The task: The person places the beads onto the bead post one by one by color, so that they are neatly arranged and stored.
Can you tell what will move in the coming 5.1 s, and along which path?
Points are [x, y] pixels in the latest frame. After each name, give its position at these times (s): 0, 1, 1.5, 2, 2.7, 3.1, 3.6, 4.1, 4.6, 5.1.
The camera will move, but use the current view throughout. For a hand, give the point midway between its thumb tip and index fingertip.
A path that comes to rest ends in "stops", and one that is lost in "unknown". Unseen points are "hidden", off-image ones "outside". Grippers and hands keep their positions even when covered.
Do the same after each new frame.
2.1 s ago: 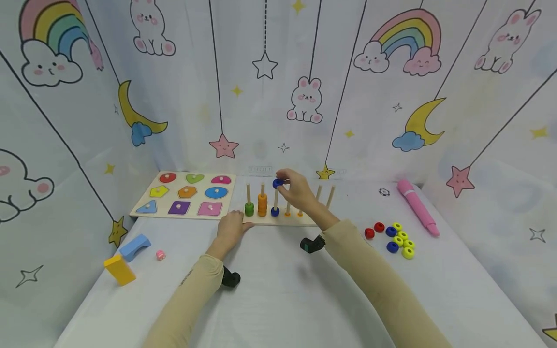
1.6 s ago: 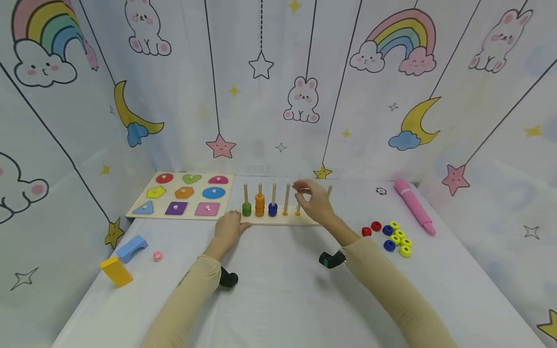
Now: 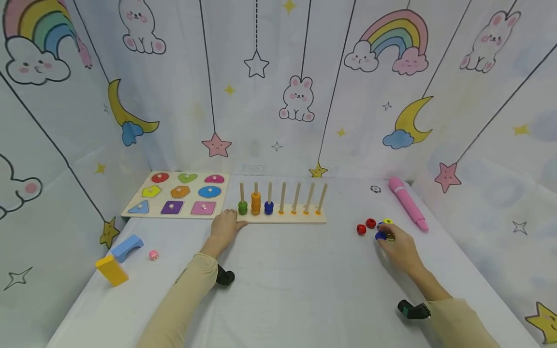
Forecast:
blue bead: [380, 236] [290, 185] [272, 180] [269, 200] stops
blue bead: [381, 227] [381, 227] [381, 227] [381, 227] [381, 227] [380, 227] [381, 227] [380, 224] [359, 209] [304, 184]
right hand: [381, 234] [290, 184] [271, 177] [275, 179] [342, 207] [386, 219] [387, 225] [383, 222] [362, 206] [306, 182]

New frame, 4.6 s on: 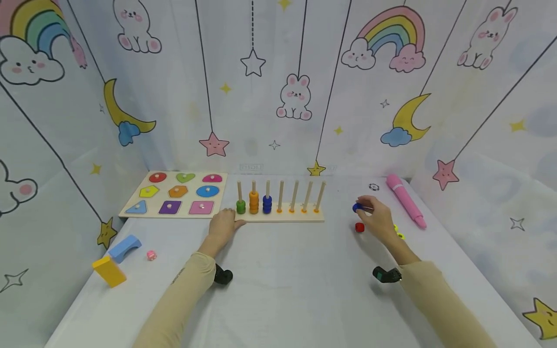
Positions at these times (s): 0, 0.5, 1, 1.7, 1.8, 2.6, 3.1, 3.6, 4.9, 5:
blue bead: [357, 207] [302, 182] [275, 178] [268, 195] stops
red bead: [368, 221] [368, 221] [368, 221] [368, 221] [368, 221] [370, 222] [371, 222] [346, 192] [281, 209] [281, 209]
right hand: [360, 205] [304, 181] [275, 176] [287, 178] [298, 179] [366, 215] [372, 220] [348, 188] [286, 175] [290, 175]

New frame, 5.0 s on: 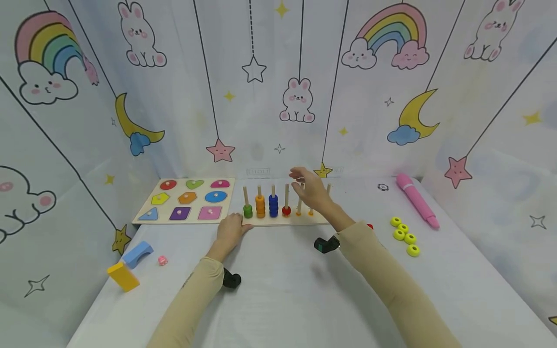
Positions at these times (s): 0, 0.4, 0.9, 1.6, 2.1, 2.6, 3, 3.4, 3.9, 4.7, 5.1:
red bead: [371, 226] [371, 226] [371, 226] [376, 235] [353, 208] [303, 179] [287, 181] [286, 207] stops
right hand: [293, 177] [337, 184] [360, 223] [372, 235] [352, 207] [302, 179] [286, 181] [288, 179] [336, 177] [396, 217] [394, 216]

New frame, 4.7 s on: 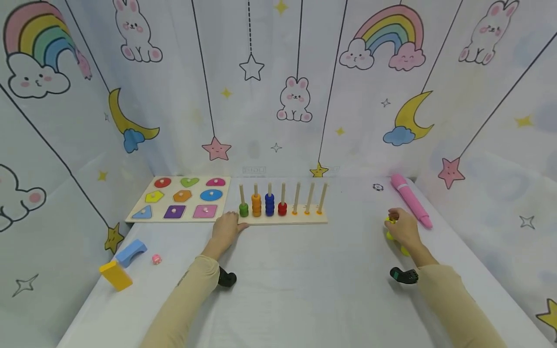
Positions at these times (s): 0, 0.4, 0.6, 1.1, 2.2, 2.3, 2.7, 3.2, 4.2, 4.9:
yellow bead: [389, 221] [387, 221] [380, 211] [332, 180] [295, 212] stops
yellow bead: [396, 228] [396, 228] [396, 228] [396, 228] [396, 228] [396, 228] [393, 228] [391, 228] [330, 180] [297, 191]
right hand: [391, 217] [389, 216] [380, 207] [333, 176] [324, 179] [335, 185] [382, 214] [391, 227] [332, 178] [300, 178]

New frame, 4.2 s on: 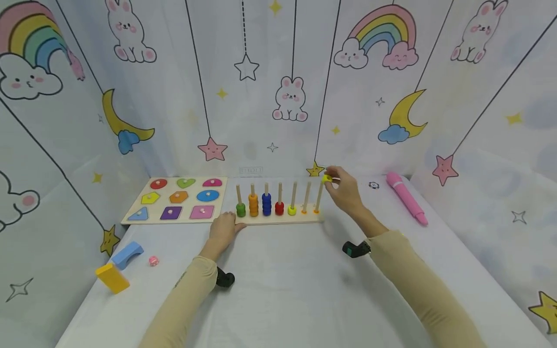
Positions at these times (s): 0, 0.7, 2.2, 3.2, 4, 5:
yellow bead: [326, 179] [293, 190] [292, 206] stops
yellow bead: [386, 233] [386, 233] [388, 237] [370, 219] [298, 181] [293, 201]
right hand: [328, 177] [297, 177] [381, 236] [372, 218] [299, 181] [351, 196]

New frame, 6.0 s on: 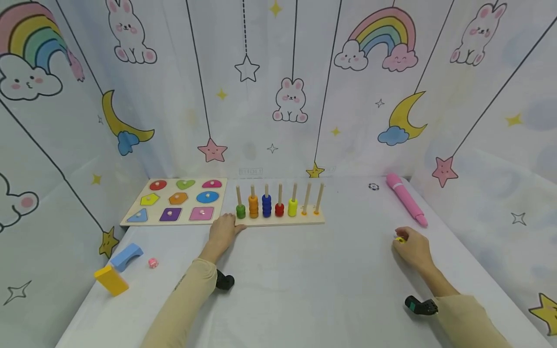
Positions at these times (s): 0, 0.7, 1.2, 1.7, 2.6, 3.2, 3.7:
yellow bead: [399, 239] [350, 195] [303, 179] [294, 196] stops
yellow bead: [405, 251] [405, 251] [405, 251] [405, 251] [402, 249] [399, 247] [342, 210]
right hand: [399, 236] [350, 193] [301, 179] [297, 178] [389, 232] [397, 244] [340, 206]

